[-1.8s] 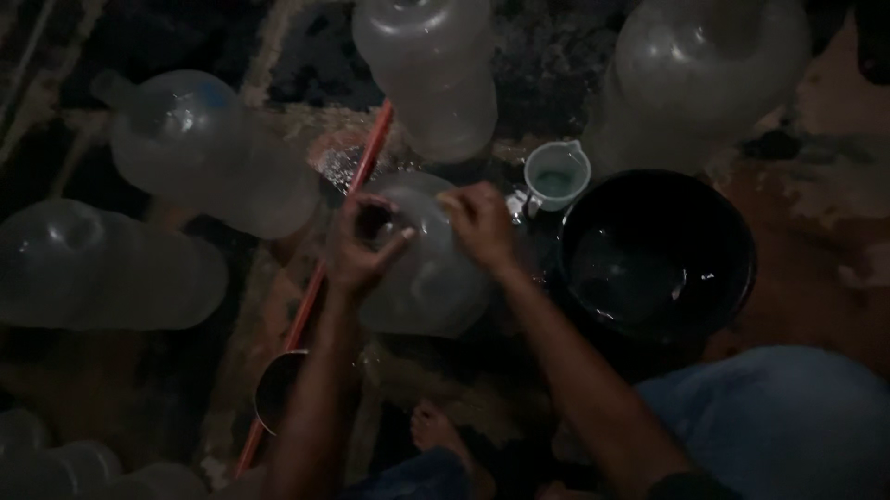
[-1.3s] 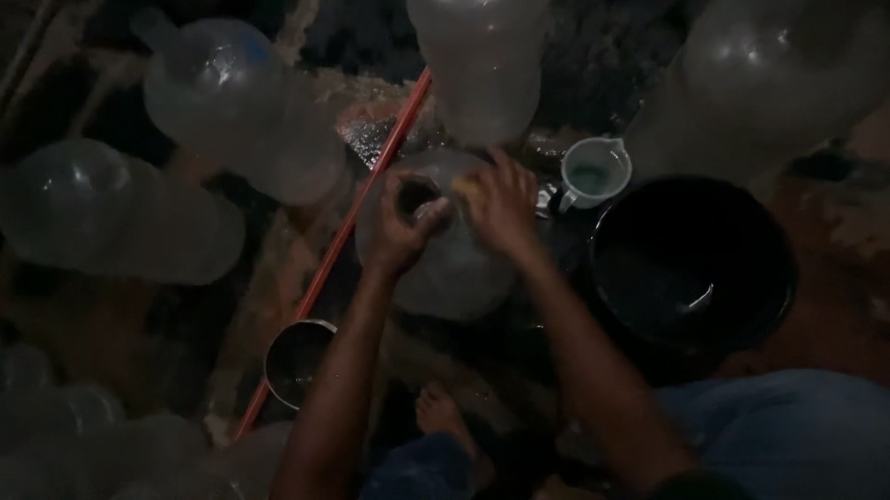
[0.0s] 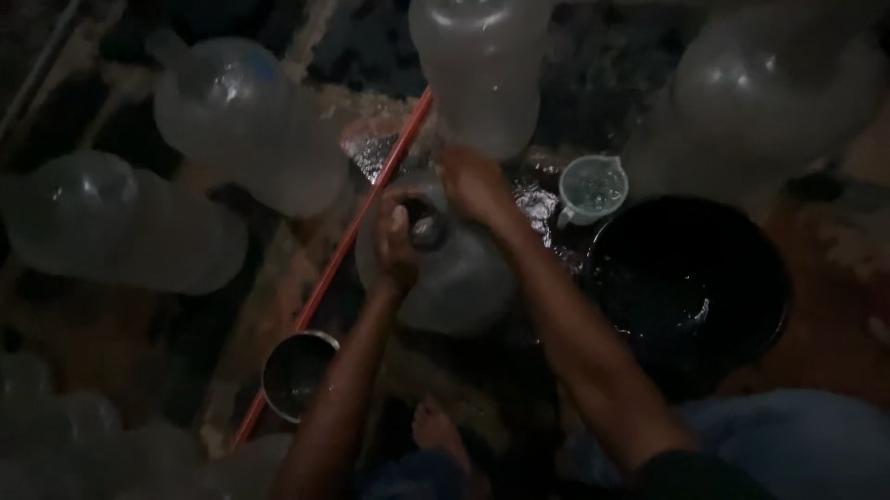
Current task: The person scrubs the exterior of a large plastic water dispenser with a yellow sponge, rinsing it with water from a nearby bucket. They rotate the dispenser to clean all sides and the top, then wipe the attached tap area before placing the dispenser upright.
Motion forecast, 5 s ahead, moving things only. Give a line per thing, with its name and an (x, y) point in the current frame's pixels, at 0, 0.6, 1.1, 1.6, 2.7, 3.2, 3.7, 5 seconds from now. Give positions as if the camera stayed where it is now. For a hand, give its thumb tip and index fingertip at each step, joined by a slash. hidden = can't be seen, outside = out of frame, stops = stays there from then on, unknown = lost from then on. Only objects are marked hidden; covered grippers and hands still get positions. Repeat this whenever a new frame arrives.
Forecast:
large translucent plastic water dispenser jug: (438, 253) (437, 244) (451, 251) (450, 239) (444, 246) (440, 246) (456, 239) (455, 243)
yellow sponge: (451, 189) (463, 158) hidden hidden (494, 301) (472, 294) (569, 198) (467, 184)
left hand: (400, 210)/(418, 198) (400, 200)/(422, 191) (476, 231)/(450, 193) (468, 225)/(444, 184) (458, 220)/(430, 184) (454, 219)/(427, 185) (470, 219)/(444, 180) (479, 215)/(450, 178)
right hand: (443, 184)/(438, 169) (469, 161)/(466, 155) (474, 200)/(469, 167) (465, 266)/(473, 218) (494, 310)/(510, 273) (474, 312)/(483, 273) (591, 194)/(581, 196) (470, 188)/(470, 165)

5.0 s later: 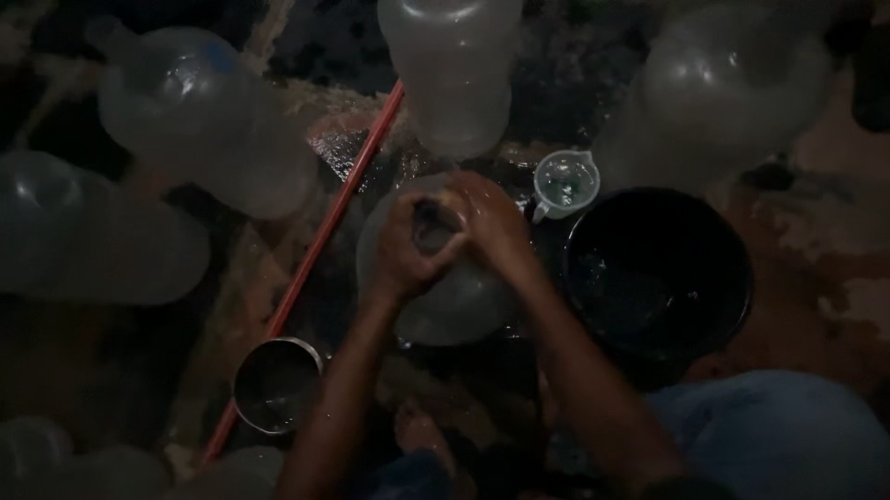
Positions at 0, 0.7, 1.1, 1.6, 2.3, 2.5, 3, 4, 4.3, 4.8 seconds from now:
large translucent plastic water dispenser jug: (438, 261) (411, 285) (366, 279) (378, 285) (405, 281) (399, 271) (407, 254) (426, 264) (447, 278) (442, 279)
yellow sponge: (448, 200) (447, 262) (452, 259) (452, 261) (408, 240) (419, 307) (462, 200) (441, 198) (530, 242) (640, 295)
left hand: (463, 233)/(433, 195) (380, 211)/(356, 201) (253, 222)/(235, 214) (269, 233)/(248, 214) (406, 259)/(377, 216) (414, 239)/(375, 211) (413, 229)/(392, 208) (447, 248)/(430, 216) (447, 257)/(432, 207) (442, 268)/(426, 213)
right hand: (451, 205)/(451, 181) (459, 271)/(460, 230) (446, 269)/(450, 247) (449, 277)/(452, 255) (419, 253)/(419, 220) (418, 342)/(417, 286) (467, 226)/(468, 200) (449, 215)/(439, 187) (455, 220)/(441, 194) (650, 250)/(641, 253)

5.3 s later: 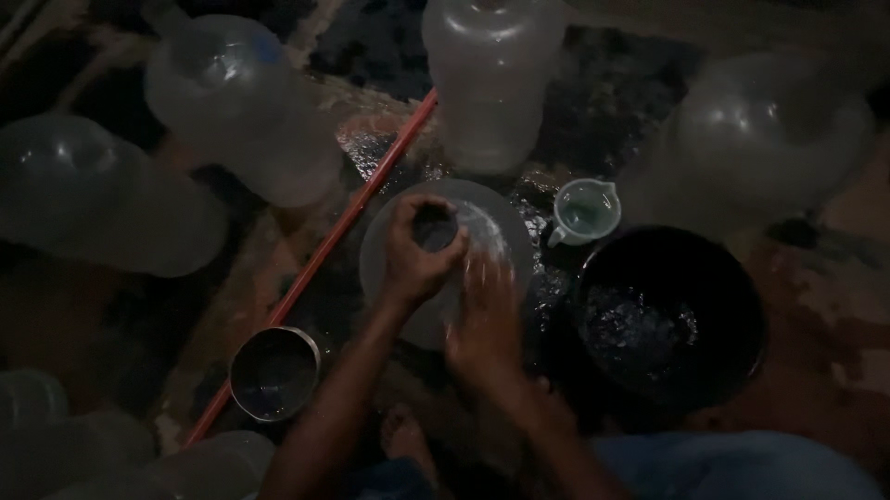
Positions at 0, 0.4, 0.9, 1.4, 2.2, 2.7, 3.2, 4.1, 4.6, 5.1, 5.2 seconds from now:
large translucent plastic water dispenser jug: (445, 264) (446, 264) (452, 284) (377, 263) (374, 276) (410, 269) (432, 277) (396, 276) (409, 285) (410, 294) (419, 287)
yellow sponge: (601, 277) (558, 244) (494, 196) (481, 248) (390, 237) (428, 189) (504, 207) (454, 231) (441, 231) (429, 230) (431, 230)
left hand: (467, 231)/(444, 203) (478, 236)/(454, 201) (476, 289)/(478, 236) (335, 234)/(305, 212) (263, 249)/(254, 238) (430, 237)/(395, 209) (428, 291)/(430, 246) (301, 259)/(280, 244) (294, 265)/(285, 252) (313, 261)/(292, 245) (321, 256)/(300, 238)
right hand: (448, 300)/(462, 250) (462, 181)/(458, 168) (498, 200)/(496, 187) (486, 256)/(488, 240) (416, 283)/(432, 252) (433, 227)/(430, 186) (506, 245)/(503, 214) (467, 254)/(456, 241) (462, 259)/(455, 247) (450, 269)/(445, 248) (457, 267)/(449, 245)

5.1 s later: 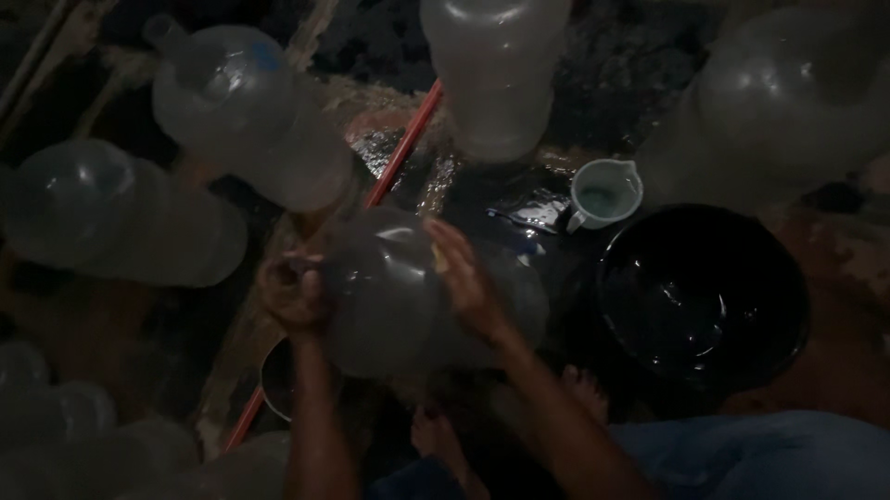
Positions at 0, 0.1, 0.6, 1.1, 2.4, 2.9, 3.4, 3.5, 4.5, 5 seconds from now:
large translucent plastic water dispenser jug: (414, 294) (423, 287) (415, 286) (407, 289) (402, 282) (415, 276) (408, 275) (421, 262) (451, 293) (427, 264)
yellow sponge: (431, 228) (433, 228) (445, 226) hidden (425, 208) hidden hidden hidden hidden hidden
left hand: (314, 267)/(292, 251) (321, 261)/(299, 244) (418, 250)/(381, 223) (418, 257)/(384, 228) (397, 258)/(348, 220) (422, 262)/(380, 211) (423, 245)/(373, 209) (433, 251)/(401, 199) (446, 262)/(434, 201) (444, 230)/(410, 186)
right hand: (454, 267)/(449, 245) (462, 264)/(453, 242) (460, 255)/(452, 223) (428, 251)/(420, 225) (444, 240)/(422, 211) (453, 235)/(432, 207) (445, 296)/(437, 246) (452, 224)/(441, 189) (465, 200)/(457, 180) (452, 242)/(446, 198)

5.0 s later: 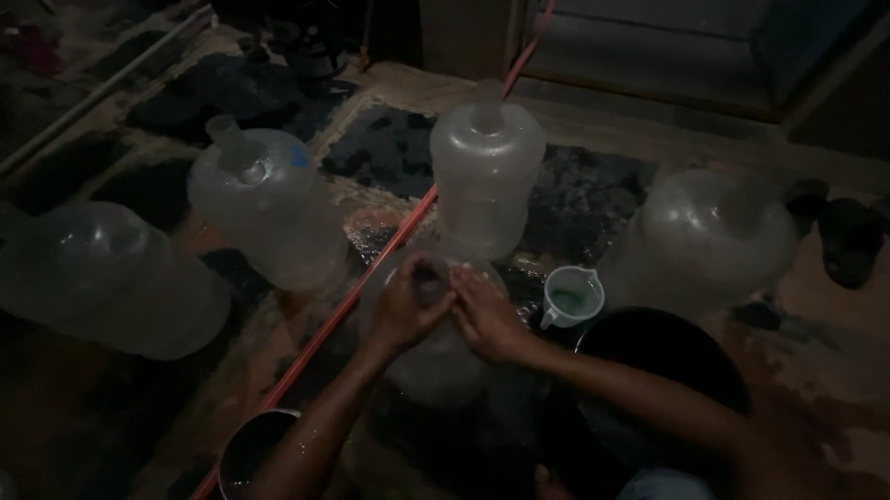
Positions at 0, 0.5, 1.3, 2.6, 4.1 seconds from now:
large translucent plastic water dispenser jug: (435, 325) (427, 315) (445, 311) (408, 331) (403, 323)
yellow sponge: hidden hidden (478, 275) (469, 302) (465, 298)
left hand: (454, 297)/(429, 257) (444, 269)/(403, 235) (471, 291)/(450, 255) (344, 286)/(336, 281) (342, 303)/(314, 300)
right hand: (457, 310)/(455, 272) (444, 324)/(449, 274) (475, 280)/(473, 255) (469, 308)/(470, 288) (466, 312)/(464, 292)

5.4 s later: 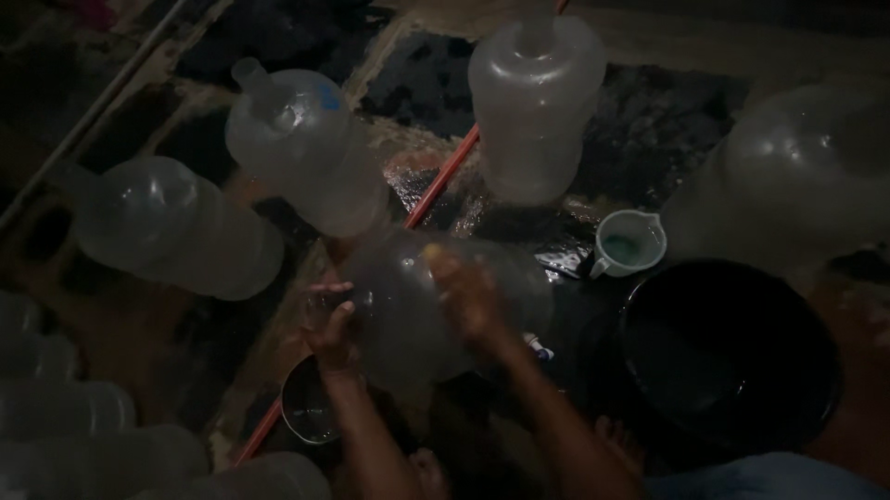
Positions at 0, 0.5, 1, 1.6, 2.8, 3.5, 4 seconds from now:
large translucent plastic water dispenser jug: (434, 308) (468, 309) (469, 290) (473, 293) (493, 288) (478, 281) (474, 283)
yellow sponge: (432, 254) (499, 251) (658, 357) (486, 312) hidden (504, 295) hidden
left hand: (348, 307)/(327, 289) (454, 288)/(431, 260) (486, 270)/(456, 241) (481, 251)/(455, 230) (518, 239)/(496, 211) (499, 246)/(470, 214) (498, 237)/(472, 210)
right hand: (461, 293)/(453, 265) (521, 273)/(511, 261) (670, 339)/(655, 341) (462, 332)/(478, 298) (505, 281)/(517, 240) (471, 329)/(487, 291) (491, 234)/(480, 209)

